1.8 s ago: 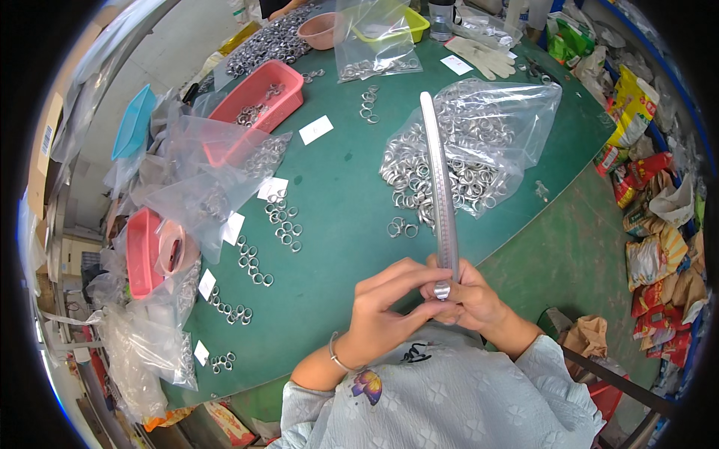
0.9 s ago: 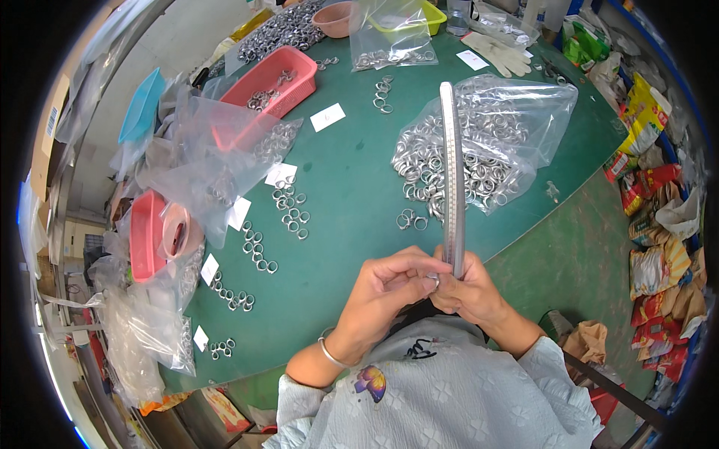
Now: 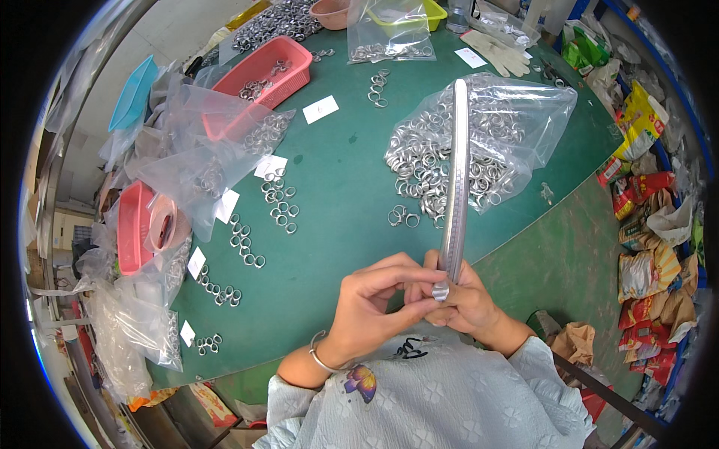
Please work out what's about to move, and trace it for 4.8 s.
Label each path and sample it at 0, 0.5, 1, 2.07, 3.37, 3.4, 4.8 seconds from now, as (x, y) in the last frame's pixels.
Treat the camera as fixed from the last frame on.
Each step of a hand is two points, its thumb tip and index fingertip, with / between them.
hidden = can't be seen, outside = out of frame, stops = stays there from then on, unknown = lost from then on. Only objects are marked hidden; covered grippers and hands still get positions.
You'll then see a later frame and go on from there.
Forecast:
tapered metal ring-sizing stick: (460, 180) (437, 180) (496, 167) (554, 181) (459, 184) (451, 184) (375, 275)
silver metal ring: (439, 291) (433, 296) (428, 293) (442, 296) (392, 251) (385, 250) (393, 278)
left hand: (435, 306)/(442, 273) (432, 306)/(428, 277) (420, 295)/(409, 285) (436, 308)/(424, 293) (390, 249)/(399, 235) (384, 246)/(392, 232) (396, 295)/(396, 262)
right hand: (438, 277)/(433, 279) (433, 280)/(422, 291) (442, 288)/(432, 280) (456, 288)/(444, 287) (425, 258)/(426, 238) (426, 258)/(428, 235) (436, 292)/(433, 263)

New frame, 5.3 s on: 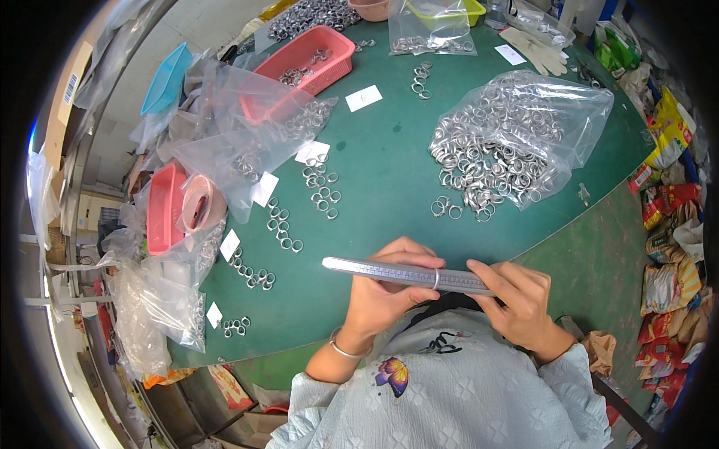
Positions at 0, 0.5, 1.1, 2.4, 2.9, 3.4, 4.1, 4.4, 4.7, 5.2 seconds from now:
tapered metal ring-sizing stick: (411, 276) (417, 263) (436, 234) (505, 204) (499, 231) (465, 282) (434, 306) (431, 308) (427, 309) (423, 310)
silver metal ring: (436, 278) (434, 267) (352, 226) hidden hidden hidden hidden hidden hidden hidden
silver metal ring: hidden hidden hidden hidden (425, 185) (433, 275) (453, 310) (450, 311) (449, 314) (442, 318)
left hand: (441, 298)/(439, 263) (432, 281)/(433, 255) (343, 231)/(349, 217) (425, 208)/(417, 192) (425, 189)/(425, 188) (435, 287)/(436, 259) (455, 325)/(458, 296) (453, 329)/(456, 299) (455, 331)/(456, 301) (447, 334)/(448, 306)
right hand: (475, 292)/(474, 263) (469, 285)/(469, 257) (469, 258)/(470, 238) (521, 241)/(527, 230) (515, 271)/(520, 257) (495, 308)/(498, 288) (477, 324)/(484, 303) (478, 323)/(483, 302) (476, 323)/(481, 303) (477, 334)/(481, 305)

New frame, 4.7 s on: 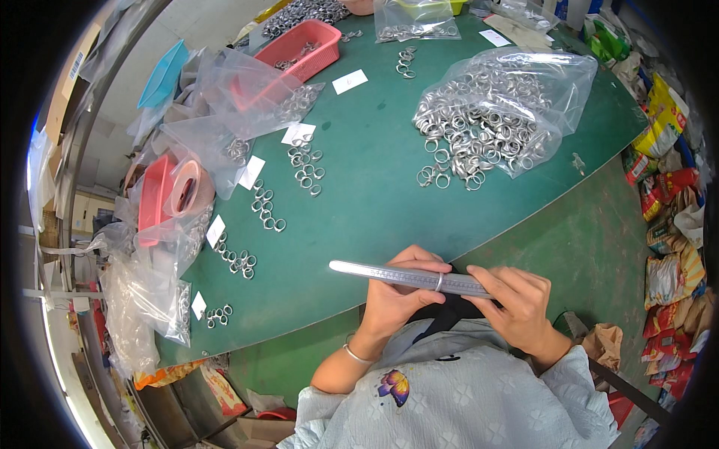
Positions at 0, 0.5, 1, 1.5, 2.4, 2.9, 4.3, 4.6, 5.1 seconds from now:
tapered metal ring-sizing stick: (413, 278) (409, 280) (403, 289) (400, 287) stops
silver metal ring: (439, 282) (430, 284) (424, 297) (424, 296) (421, 291) stops
left hand: (447, 301)/(446, 267) (436, 301)/(437, 271) (427, 319)/(434, 284) (431, 316)/(431, 283) (424, 313)/(425, 274) (422, 303)/(421, 275) stops
right hand: (472, 295)/(475, 268) (473, 308)/(476, 271) (459, 319)/(465, 295) (456, 315)/(463, 292) (454, 314)/(456, 291) (450, 310)/(458, 285) stops

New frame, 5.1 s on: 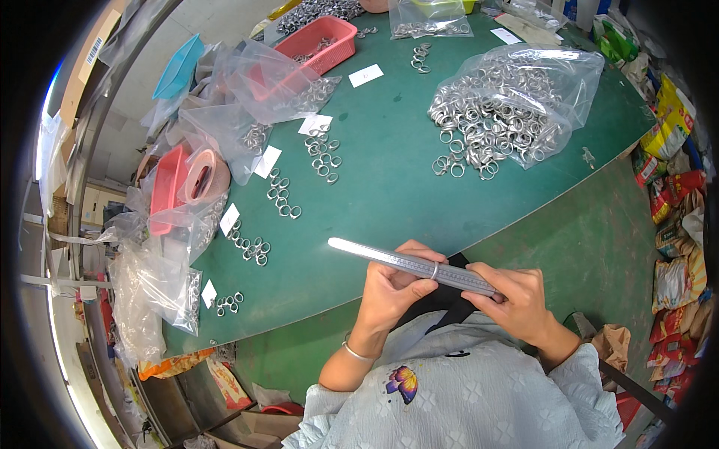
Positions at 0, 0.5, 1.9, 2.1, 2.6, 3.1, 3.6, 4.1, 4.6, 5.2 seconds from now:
tapered metal ring-sizing stick: (417, 266) (414, 267) (458, 203) (455, 204) (454, 188) (434, 189) (456, 186) (516, 160) (524, 170) (449, 167)
silver metal ring: (435, 271) (433, 271) (375, 203) (366, 207) (301, 257) (236, 282) (300, 188) stops
silver metal ring: hidden hidden hidden hidden hidden hidden hidden hidden (462, 122) (453, 242)
left hand: (440, 284)/(440, 259) (436, 286)/(438, 260) (353, 200)/(388, 203) (351, 205)/(380, 206) (312, 264)/(301, 253) (247, 283)/(233, 277) (310, 195)/(301, 182) (358, 179)/(353, 156) (456, 124)/(455, 127) (444, 245)/(445, 236)
right hand: (465, 295)/(474, 270) (466, 296)/(474, 270) (491, 254)/(478, 253) (486, 251)/(476, 251) (483, 234)/(475, 233) (468, 236)/(462, 234) (485, 236)/(477, 234) (527, 218)/(520, 210) (535, 224)/(523, 219) (462, 242)/(459, 238)

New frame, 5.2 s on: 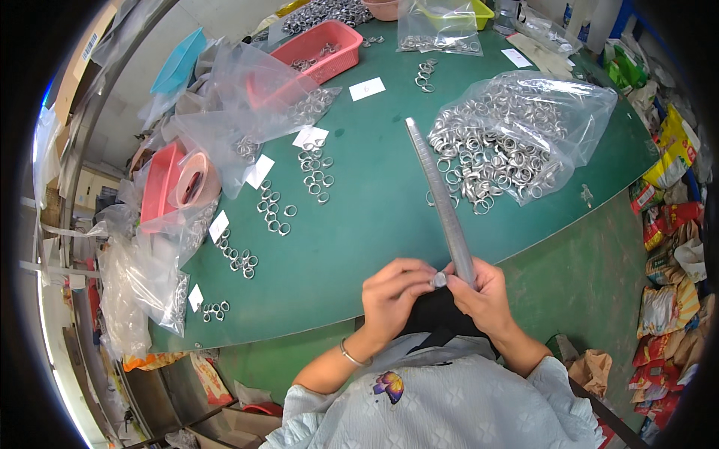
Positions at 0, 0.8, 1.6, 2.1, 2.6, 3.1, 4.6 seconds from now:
tapered metal ring-sizing stick: (443, 202) (446, 211) (428, 275) (421, 278) (407, 289) (402, 291) (409, 327)
silver metal ring: (439, 280) (431, 286) (352, 243) (392, 265) (417, 293) (414, 295) (415, 333)
left hand: (430, 282)/(431, 273) (430, 300)/(437, 275) (358, 253)/(345, 231) (387, 275)/(349, 241) (414, 306)/(417, 277) (415, 313)/(418, 281) (413, 349)/(423, 318)
right hand: (448, 281)/(446, 275) (444, 276)/(438, 289) (472, 309)/(471, 293) (462, 312)/(468, 287) (455, 320)/(462, 294) (455, 323)/(461, 294) (459, 360)/(471, 335)

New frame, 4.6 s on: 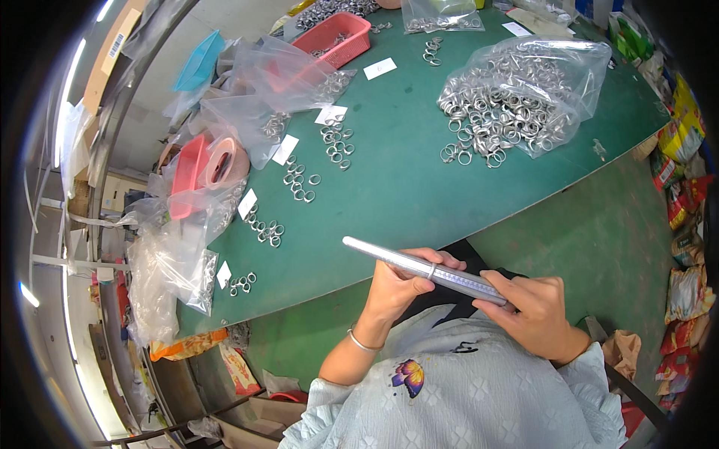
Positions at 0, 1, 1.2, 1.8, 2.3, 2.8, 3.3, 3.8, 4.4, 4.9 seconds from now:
tapered metal ring-sizing stick: (427, 269) (384, 275) (364, 263) (354, 256) (351, 258) (380, 203) (407, 190) (386, 199) (458, 110) (551, 144)
silver metal ring: (433, 272) (386, 275) (364, 263) (358, 267) (313, 252) (255, 242) hidden hidden hidden hidden
left hand: (430, 287)/(441, 259) (380, 284)/(383, 262) (356, 270)/(362, 251) (347, 267)/(358, 248) (302, 256)/(301, 235) (256, 240)/(251, 239) (288, 224)/(260, 218) (273, 221)/(252, 215) (429, 177)/(426, 150) (496, 151)/(495, 144)
right hand: (481, 306)/(490, 275) (440, 292)/(437, 274) (415, 280)/(416, 269) (406, 282)/(406, 290) (392, 280)/(397, 266) (415, 219)/(419, 214) (439, 220)/(439, 211) (419, 221)/(421, 211) (466, 167)/(458, 165) (549, 199)/(542, 197)

